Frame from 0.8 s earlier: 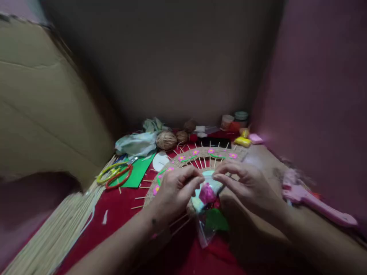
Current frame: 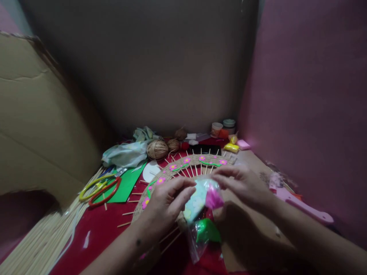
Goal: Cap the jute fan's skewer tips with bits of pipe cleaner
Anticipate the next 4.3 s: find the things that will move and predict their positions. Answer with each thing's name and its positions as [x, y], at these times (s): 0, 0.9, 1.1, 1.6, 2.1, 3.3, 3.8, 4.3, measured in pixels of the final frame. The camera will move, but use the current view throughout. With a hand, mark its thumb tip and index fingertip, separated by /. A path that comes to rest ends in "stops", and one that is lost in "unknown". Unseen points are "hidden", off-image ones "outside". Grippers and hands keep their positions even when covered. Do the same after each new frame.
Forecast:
pink clay in clear bag: [213, 198] [206, 145] stops
green clay in clear bag: [205, 232] [198, 239] [209, 225] [205, 203] [203, 216] [211, 147] stops
left hand: [194, 190]/[197, 192] [183, 181]/[184, 187] [184, 181]/[186, 186] [193, 198]/[194, 203] [197, 203]/[198, 208] [183, 182]/[183, 188] [170, 171]/[169, 174] [138, 167]/[135, 170]
right hand: [214, 176]/[213, 184] [209, 243]/[198, 231] [218, 228]/[214, 225] [199, 209]/[202, 195] [204, 197]/[205, 206] [230, 128]/[236, 129] [211, 189]/[210, 195] [213, 178]/[219, 186]

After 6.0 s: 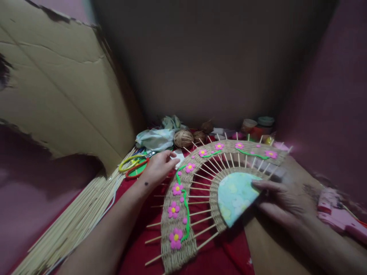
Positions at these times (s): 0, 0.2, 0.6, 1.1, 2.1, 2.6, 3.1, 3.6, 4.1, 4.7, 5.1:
jute fan with pink flowers: [221, 169] [223, 167] [221, 169] [220, 170] [220, 170] [227, 162] [230, 145] [233, 127] [232, 135] [229, 138] [228, 137]
right hand: [253, 182]/[248, 172] [255, 182]/[252, 174] [255, 184]/[253, 179] [256, 185]/[253, 178] [255, 188]/[246, 171] [260, 179]/[250, 164] unknown

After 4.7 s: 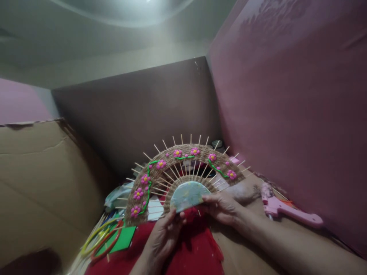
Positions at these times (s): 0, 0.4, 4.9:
right hand: [202, 199]/[198, 197] [199, 214]/[192, 211] [198, 270]/outside

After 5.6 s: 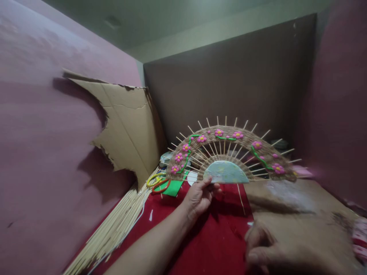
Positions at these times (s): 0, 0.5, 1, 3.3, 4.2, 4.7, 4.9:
jute fan with pink flowers: [222, 154] [222, 151] [227, 153] [228, 174] [228, 186] [227, 193] [226, 194]
left hand: [211, 177]/[212, 178] [211, 176]/[211, 178] [216, 180]/[215, 180] [254, 249]/[264, 248] outside outside outside
right hand: [248, 258]/outside [239, 226]/[241, 235] [255, 187]/[249, 188] [255, 199]/[254, 194] unknown

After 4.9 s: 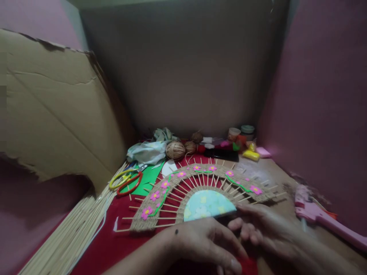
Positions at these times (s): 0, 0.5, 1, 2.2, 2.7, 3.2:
left hand: outside/[251, 265] outside unknown
right hand: [234, 208]/[230, 218] [228, 205]/[229, 219] [215, 245]/[217, 258] [224, 217]/[214, 212] unknown

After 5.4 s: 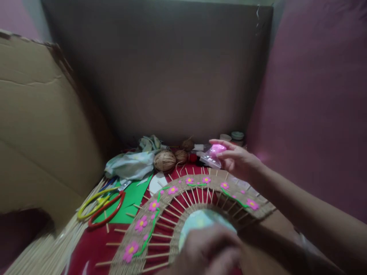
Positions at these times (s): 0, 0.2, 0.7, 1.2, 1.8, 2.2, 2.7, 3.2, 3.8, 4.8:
pink clay in clear bag: [216, 152] [224, 179] [214, 207] [216, 208] [216, 207] [216, 209] [216, 209] [218, 211] [217, 218] [224, 228]
left hand: [246, 267]/[253, 268] [215, 206]/[213, 207] [220, 214]/[217, 229] [223, 222]/[217, 236] [222, 223]/[221, 235] [221, 228]/[224, 238] [220, 228]/[221, 242] [210, 227]/[214, 233] [204, 218]/[206, 229] [220, 231]/[231, 224]
right hand: [217, 155]/[212, 141] [227, 190]/[220, 167] [226, 224]/[223, 219] [227, 229]/[221, 231] [223, 222]/[224, 231] [219, 224]/[224, 228] [224, 225]/[226, 235] [228, 229]/[229, 241] [220, 224]/[213, 218] [223, 240]/[210, 213]

